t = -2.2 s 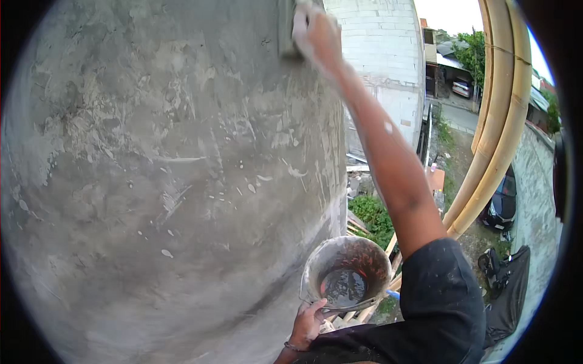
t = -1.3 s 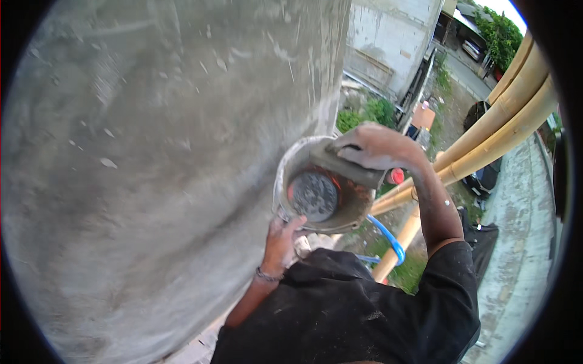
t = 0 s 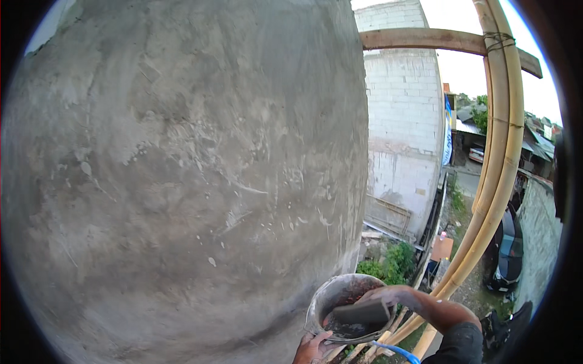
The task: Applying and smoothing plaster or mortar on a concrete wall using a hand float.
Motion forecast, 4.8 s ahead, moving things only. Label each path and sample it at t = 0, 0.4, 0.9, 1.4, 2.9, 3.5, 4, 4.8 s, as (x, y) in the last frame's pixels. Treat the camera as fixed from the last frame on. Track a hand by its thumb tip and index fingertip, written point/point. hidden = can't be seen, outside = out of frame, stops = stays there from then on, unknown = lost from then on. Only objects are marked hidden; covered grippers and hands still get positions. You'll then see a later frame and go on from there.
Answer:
rectangular grey hand float: (359, 315) (339, 83) (317, 38) (318, 74) (316, 125) (310, 126) (313, 23) (279, 99)
mortar-stained plastic bucket: (351, 308) (350, 279) (351, 297) (358, 298) (347, 302) (349, 305) (349, 302) (345, 301)
left hand: (328, 331)/(326, 329) (321, 311)/(324, 302) (325, 324)/(327, 323) (328, 320)/(331, 322) (322, 327)/(327, 332) (325, 323)/(327, 323) stops
right hand: (365, 309)/(356, 311) (350, 74)/(346, 69) (327, 30)/(325, 20) (326, 61)/(323, 48) (328, 105)/(325, 92) (324, 105)/(322, 89) (320, 14)/(317, 12) (296, 72)/(290, 59)

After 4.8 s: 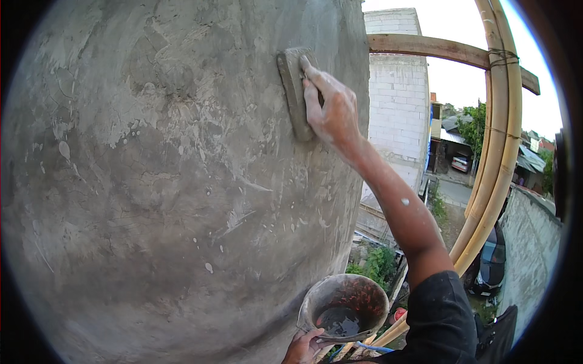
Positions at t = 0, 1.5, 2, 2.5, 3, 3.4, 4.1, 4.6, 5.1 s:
rectangular grey hand float: (297, 94) (271, 98) (332, 56) (362, 70) (369, 288) (330, 314) (354, 334) (378, 186) (337, 127)
mortar-stained plastic bucket: (344, 308) (341, 314) (342, 316) (345, 321) (344, 313) (353, 319) (363, 317) (365, 278) (353, 304)
left hand: (325, 332)/(325, 334) (318, 338)/(319, 330) (318, 340)/(319, 333) (320, 345)/(320, 336) (324, 339)/(323, 330) (334, 344)/(330, 333) (345, 344)/(343, 339) (338, 308)/(337, 295) (326, 329)/(327, 319)
right hand: (319, 67)/(312, 52) (283, 91)/(278, 70) (343, 50)/(339, 48) (368, 71)/(365, 68) (368, 282)/(361, 277) (340, 321)/(333, 314) (352, 327)/(344, 334) (382, 169)/(370, 173) (348, 120)/(350, 101)

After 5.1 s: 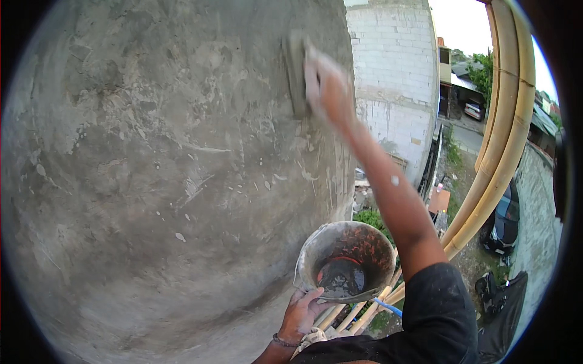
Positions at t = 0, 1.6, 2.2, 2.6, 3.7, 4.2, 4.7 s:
rectangular grey hand float: (298, 73) hidden (319, 50) (335, 69) (340, 129) (347, 109) (372, 84)
mortar-stained plastic bucket: (346, 262) (344, 273) (337, 284) (334, 282) (341, 283) stops
left hand: (319, 290)/(320, 278) (316, 311)/(314, 296) (314, 310)/(315, 299) (310, 310)/(311, 299) (315, 310)/(315, 301) stops
right hand: (309, 63)/(309, 42) (342, 18)/(340, 15) (330, 41)/(326, 35) (346, 59)/(344, 51) (351, 124)/(353, 108) (355, 106)/(358, 106) (385, 68)/(377, 73)

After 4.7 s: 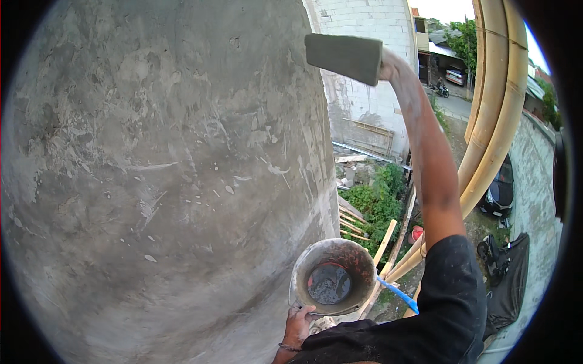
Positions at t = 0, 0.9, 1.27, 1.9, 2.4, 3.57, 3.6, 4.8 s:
rectangular grey hand float: (343, 58) (316, 138) outside outside outside (141, 100) (148, 79) (137, 136)
mortar-stained plastic bucket: (333, 278) (343, 278) (340, 274) (338, 269) (334, 264) (331, 267) (331, 267) (340, 265)
right hand: (357, 39)/(348, 46) (325, 135)/(324, 117) outside outside outside (146, 49)/(135, 43) (149, 52)/(138, 47) (154, 119)/(138, 121)

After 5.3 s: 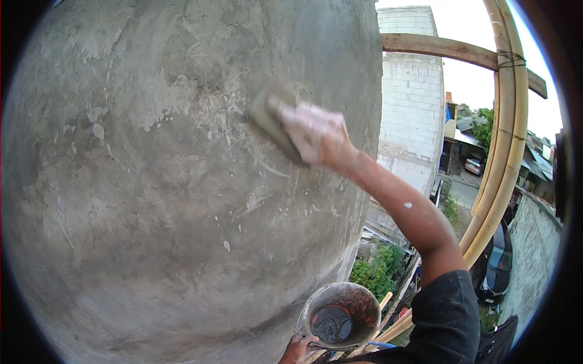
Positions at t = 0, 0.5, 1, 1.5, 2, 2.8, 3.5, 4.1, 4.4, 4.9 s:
rectangular grey hand float: (281, 124) (355, 11) (368, 16) (349, 156) (309, 120) (299, 5) (271, 107) (345, 118) (312, 172) (363, 102)
mortar-stained plastic bucket: (340, 316) (336, 315) (350, 317) (355, 315) (353, 312) (349, 314) (352, 312) (351, 320) (347, 320) (340, 318)
left hand: (312, 343)/(312, 338) (315, 330)/(314, 326) (320, 329)/(322, 326) (325, 342)/(330, 335) (315, 333)/(315, 335) (309, 333)/(314, 332) (326, 332)/(328, 327) (325, 341)/(325, 336) (322, 340)/(323, 332) (311, 346)/(310, 341)
right hand: (289, 120)/(275, 107) (363, 2)/outside (375, 1)/outside (360, 152)/(357, 135) (324, 109)/(314, 97) outside (286, 99)/(274, 93) (355, 119)/(351, 109) (332, 161)/(325, 150) (377, 90)/(378, 78)

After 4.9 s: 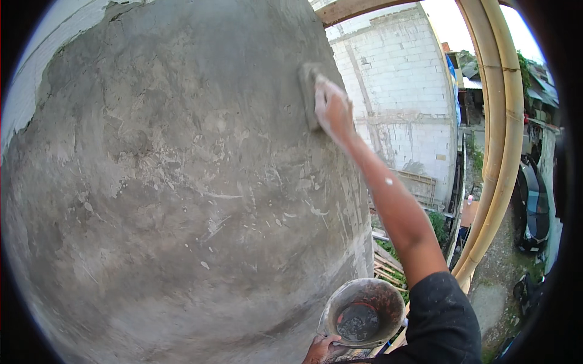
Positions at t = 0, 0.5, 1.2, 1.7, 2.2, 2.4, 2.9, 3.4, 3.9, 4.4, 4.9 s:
rectangular grey hand float: (312, 96) (307, 43) (291, 48) (288, 25) (329, 161) (308, 94) (403, 267) (361, 301) (377, 339) (386, 261) (315, 170)
mortar-stained plastic bucket: (363, 313) (370, 315) (373, 309) (367, 305) (372, 310) (375, 309) (370, 300) (367, 309) (379, 317) (362, 291) (354, 293)
left hand: (336, 344)/(335, 340) (335, 335)/(334, 329) (334, 330)/(335, 326) (328, 352)/(343, 332) (345, 334)/(348, 328) (347, 331)/(349, 325) (347, 311)/(345, 302) (342, 307)/(342, 308) (364, 310)/(360, 312) (319, 286)/(326, 280) (308, 293)/(317, 286)
right hand: (321, 79)/(319, 65) (313, 33)/(308, 23) (297, 36)/(290, 23) outside (340, 156)/(337, 142) (314, 74)/(312, 67) (400, 254)/(395, 250) (366, 306)/(365, 299) (371, 329)/(370, 333) (389, 245)/(377, 250) (323, 163)/(318, 143)

